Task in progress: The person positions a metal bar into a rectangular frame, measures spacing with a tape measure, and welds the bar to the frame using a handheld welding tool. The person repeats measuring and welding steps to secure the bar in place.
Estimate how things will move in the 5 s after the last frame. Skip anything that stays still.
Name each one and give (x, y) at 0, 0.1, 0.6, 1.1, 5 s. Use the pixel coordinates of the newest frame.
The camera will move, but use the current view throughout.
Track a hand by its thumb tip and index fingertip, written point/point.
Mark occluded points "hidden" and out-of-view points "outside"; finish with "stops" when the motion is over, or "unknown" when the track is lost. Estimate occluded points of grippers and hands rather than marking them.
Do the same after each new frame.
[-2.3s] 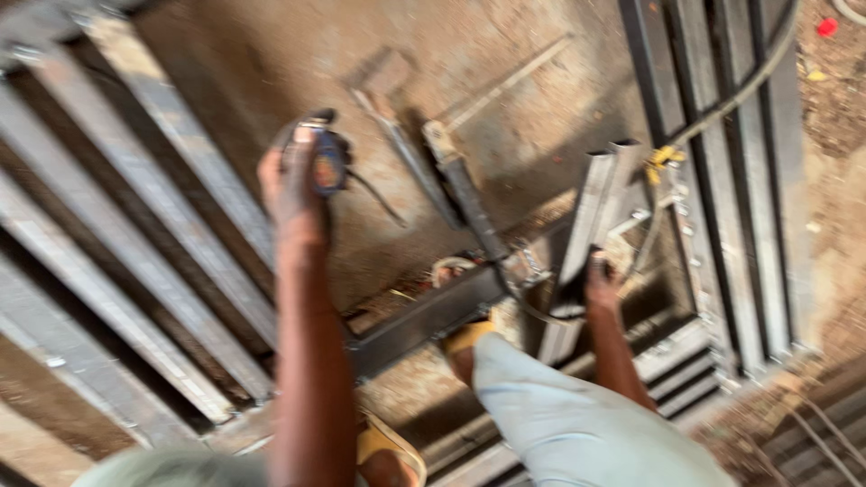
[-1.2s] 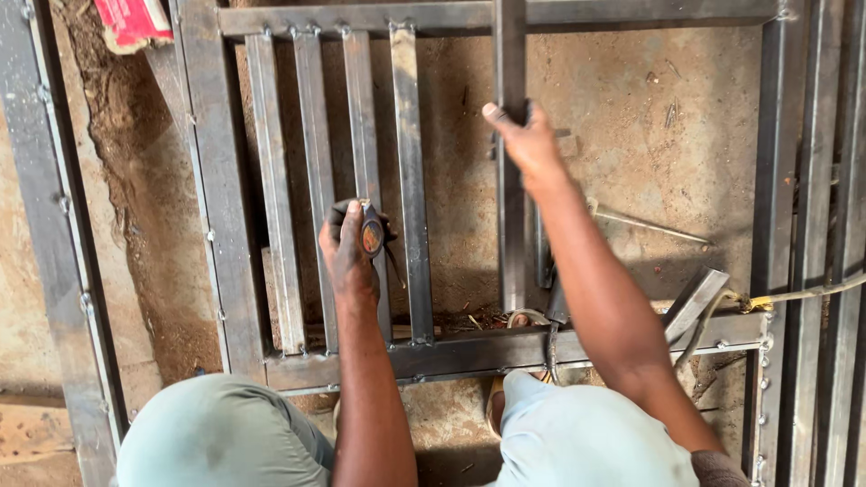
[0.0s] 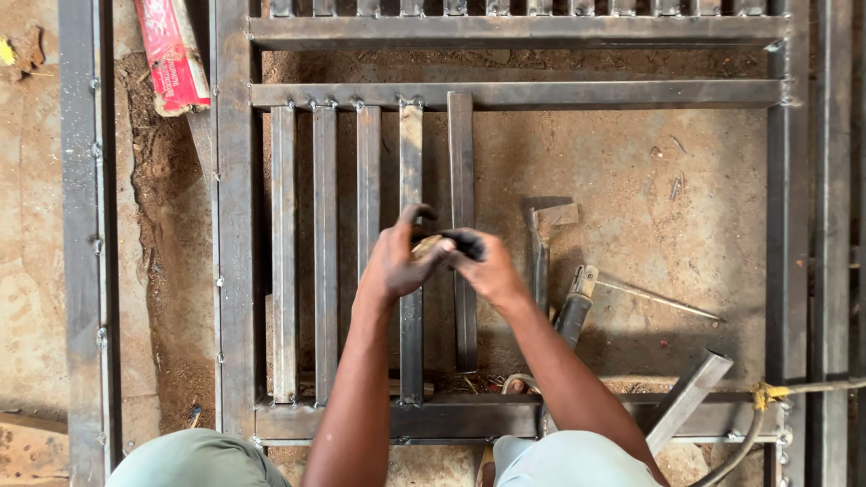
tape measure: (429, 246) (438, 242) (341, 99) (315, 26) hidden
left hand: (449, 243)/(432, 218) (464, 242)/(455, 211) (363, 95)/(356, 89) (319, 17)/(309, 11) unknown
right hand: (444, 256)/(440, 244) (454, 249)/(453, 237) (487, 120)/(500, 110) (418, 198)/(457, 185) (388, 176)/(429, 198)

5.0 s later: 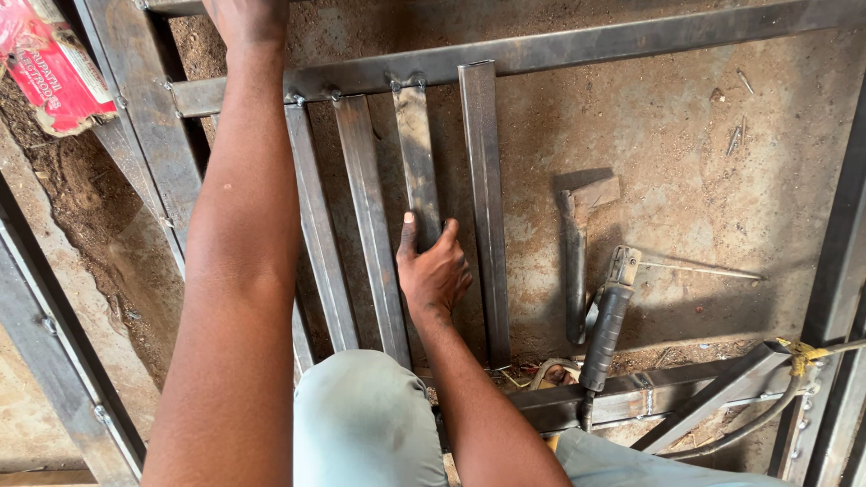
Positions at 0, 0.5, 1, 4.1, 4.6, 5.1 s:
square steel bar: (487, 214) (487, 214) (487, 214) (490, 241) stops
right hand: (410, 221)/(454, 223) (409, 221)/(455, 223) (407, 209)/(453, 209) (468, 263)/(491, 225) stops

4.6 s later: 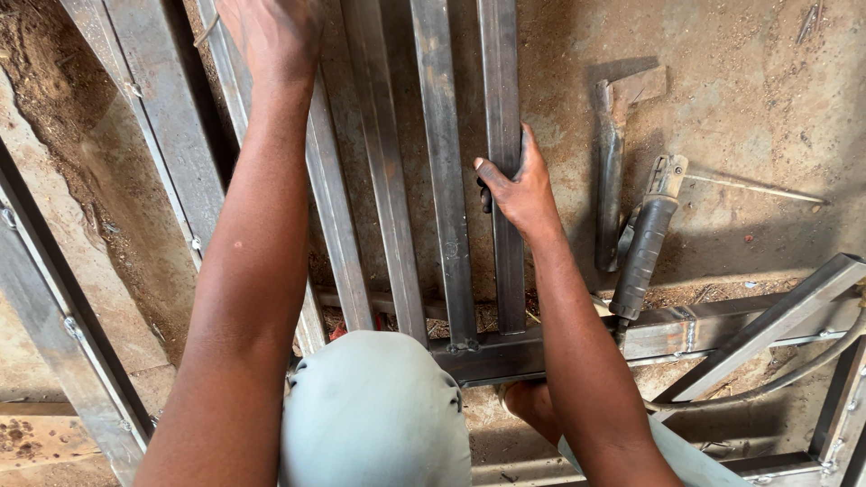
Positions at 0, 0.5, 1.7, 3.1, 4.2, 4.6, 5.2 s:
tape measure: hidden hidden hidden hidden (246, 29) (230, 40) (230, 40)

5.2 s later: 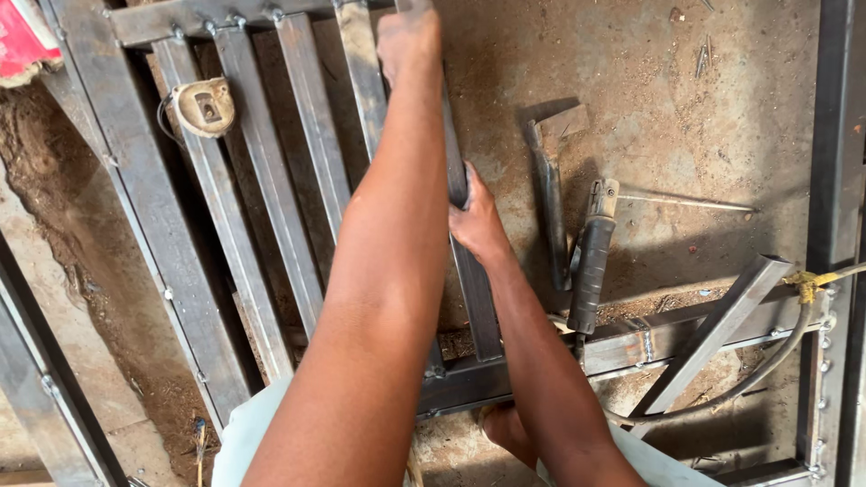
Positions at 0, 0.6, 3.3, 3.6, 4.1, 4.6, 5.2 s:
welding electrode holder: (594, 257) (594, 257) (584, 241) (622, 264) (578, 197) (536, 195) (542, 190)
right hand: (428, 198)/(452, 160) (423, 196)/(449, 156) (569, 263)/(596, 264) (596, 279)/(612, 268) (519, 265)/(550, 200) (486, 263)/(508, 204) (490, 259)/(518, 208)

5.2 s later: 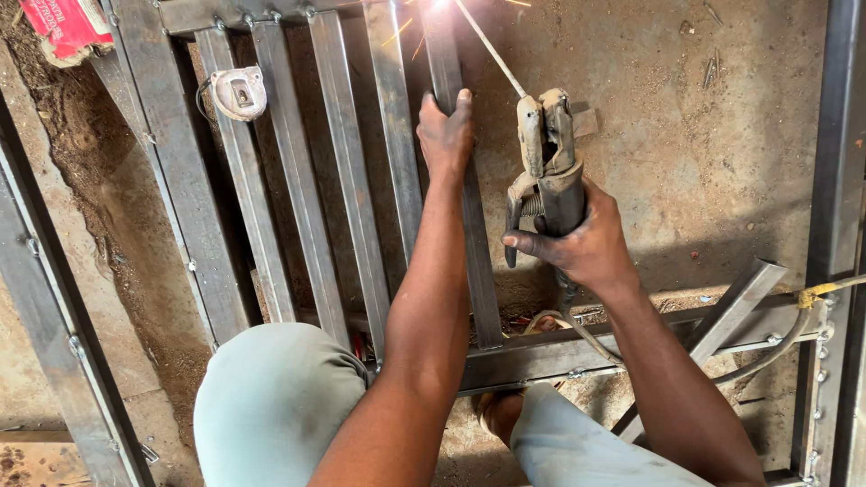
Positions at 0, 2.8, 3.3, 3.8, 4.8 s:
tape measure: (238, 93) hidden hidden hidden (452, 215)
square steel bar: (470, 176) (466, 212) (453, 187) (462, 187) (448, 156)
welding electrode holder: (558, 184) (625, 204) stops
right hand: (506, 245)/(534, 199) (479, 347)/(489, 325) (475, 347)/(485, 326) (477, 346)/(487, 327) (476, 353)/(489, 324)

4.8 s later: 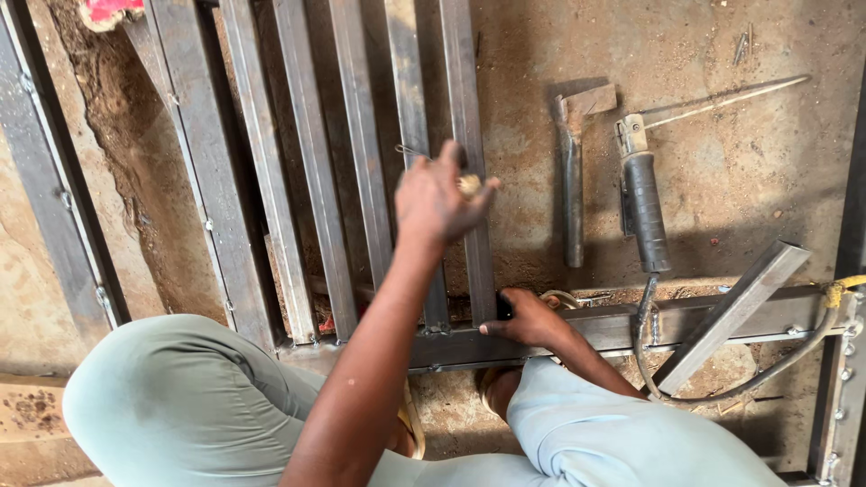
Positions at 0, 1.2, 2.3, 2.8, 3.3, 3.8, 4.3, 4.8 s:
tape measure: (465, 187) (363, 213) (284, 6) (284, 5) (293, 14) (295, 34) stops
square steel bar: (467, 135) (467, 144) (472, 126) (475, 130) (471, 133) (467, 129) (464, 123) (481, 121)
left hand: (492, 184)/(453, 172) (376, 217)/(363, 190) (300, 3)/outside (298, 5)/outside (299, 11)/(298, 5) (310, 29)/(306, 22) stops
right hand: (483, 331)/(498, 306) (482, 330)/(495, 302) (480, 329)/(497, 297) (481, 330)/(491, 310) (482, 332)/(497, 309) (467, 299)/(477, 289) (451, 241)/(468, 227) (477, 239)/(488, 220)

